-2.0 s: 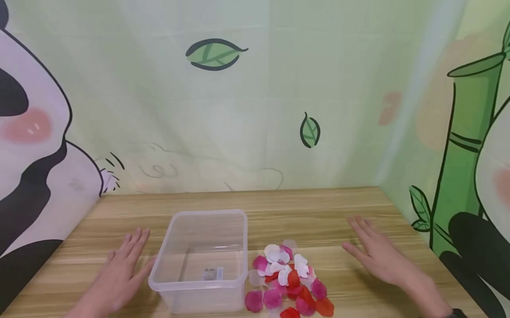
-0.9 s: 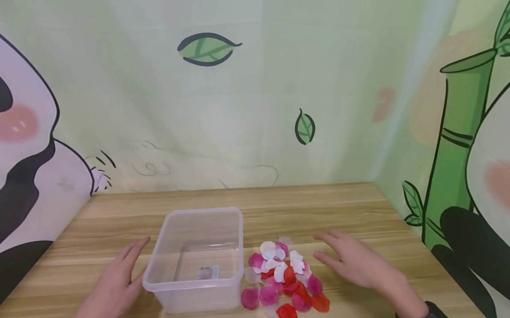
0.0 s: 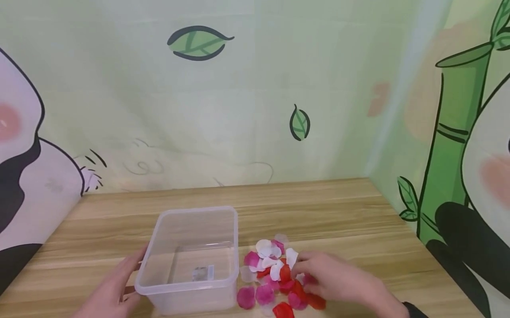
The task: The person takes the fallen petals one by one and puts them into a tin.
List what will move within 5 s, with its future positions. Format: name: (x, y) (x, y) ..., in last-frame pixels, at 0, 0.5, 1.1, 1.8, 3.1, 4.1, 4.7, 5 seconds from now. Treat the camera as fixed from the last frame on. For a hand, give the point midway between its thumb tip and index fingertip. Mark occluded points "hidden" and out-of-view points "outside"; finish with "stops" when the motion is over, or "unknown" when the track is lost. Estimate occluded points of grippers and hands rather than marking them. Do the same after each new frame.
red fabric petal: (287, 285) (287, 285) (294, 285) (295, 273) (290, 256) (267, 249) (253, 248) (243, 241)
left hand: (157, 258) (162, 266) (165, 261) (168, 261) stops
right hand: (290, 277) (289, 282) (289, 274) (293, 262) (290, 248) (267, 243) (253, 240) (245, 235)

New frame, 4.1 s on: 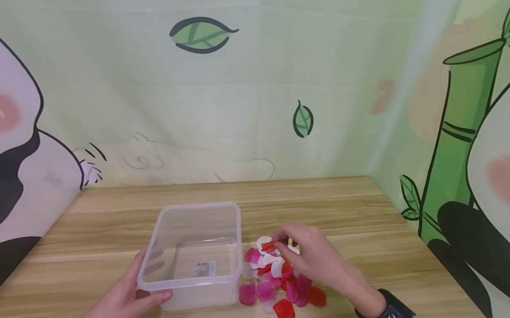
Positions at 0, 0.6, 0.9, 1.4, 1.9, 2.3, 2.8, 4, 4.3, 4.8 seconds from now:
red fabric petal: (269, 246) (254, 245) (245, 238) (230, 243) (228, 254) (224, 285) stops
bright pink fabric petal: hidden hidden hidden hidden hidden hidden hidden (284, 276) (283, 274) (273, 254)
right hand: (269, 240) (256, 237) (248, 232) (235, 234) (228, 241) (234, 237) (254, 243) (282, 268) (281, 266) (276, 251)

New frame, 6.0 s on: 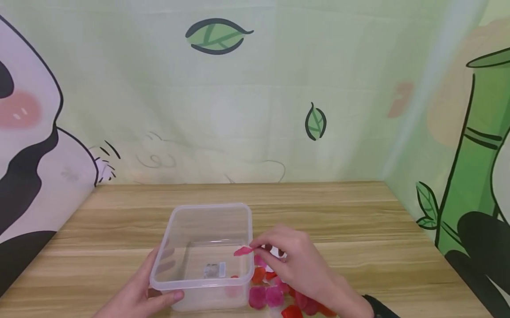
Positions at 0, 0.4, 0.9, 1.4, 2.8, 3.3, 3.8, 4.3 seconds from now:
bright pink fabric petal: (243, 251) (219, 291) stops
magenta fabric petal: (274, 296) (274, 296) (274, 296) (274, 296) (277, 271) (268, 255) (259, 241) (242, 251)
right hand: (250, 244) (248, 247) (265, 255) (271, 277) (274, 259) (271, 249) (262, 240) (250, 245)

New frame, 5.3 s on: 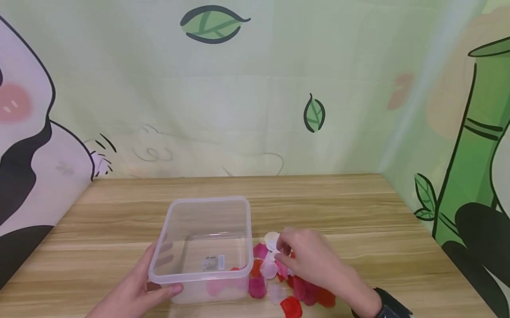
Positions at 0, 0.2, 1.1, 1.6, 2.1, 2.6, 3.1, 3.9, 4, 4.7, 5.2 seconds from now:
pink fabric petal: (282, 269) (282, 269) (282, 266) (276, 255) (272, 244) (258, 236) (244, 239) (216, 260) stops
right hand: (272, 247) (274, 251) (280, 256) (276, 247) (270, 239) (261, 233) (251, 234) (262, 231) (265, 232) (264, 258) (265, 259)

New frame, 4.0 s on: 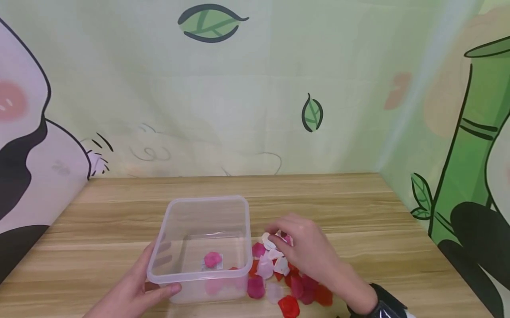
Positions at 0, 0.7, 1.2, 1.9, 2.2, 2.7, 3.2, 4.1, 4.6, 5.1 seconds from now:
pale pink fabric petal: (265, 268) (265, 268) (265, 267) (262, 242) (258, 228) (251, 231) (242, 238) (237, 252) stops
right hand: (263, 231) (261, 257) (263, 258) (263, 235) (262, 225) (253, 227) (245, 232) (273, 231) (286, 247) (286, 250)

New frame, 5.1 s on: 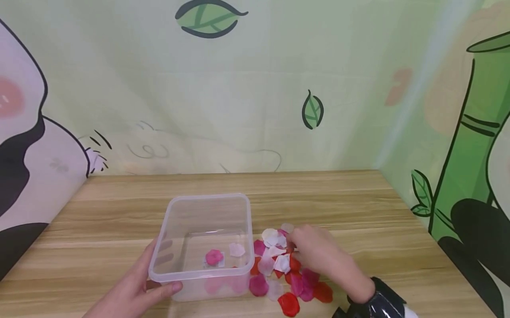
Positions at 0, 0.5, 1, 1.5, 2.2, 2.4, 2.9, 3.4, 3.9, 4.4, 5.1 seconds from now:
red fabric petal: (294, 262) (288, 257) (281, 248) (276, 238) (255, 231) (246, 235) (238, 283) stops
right hand: (286, 248) (283, 242) (277, 237) (275, 231) (258, 227) (252, 230) (247, 232) (262, 230) (276, 242) (279, 248) (280, 248)

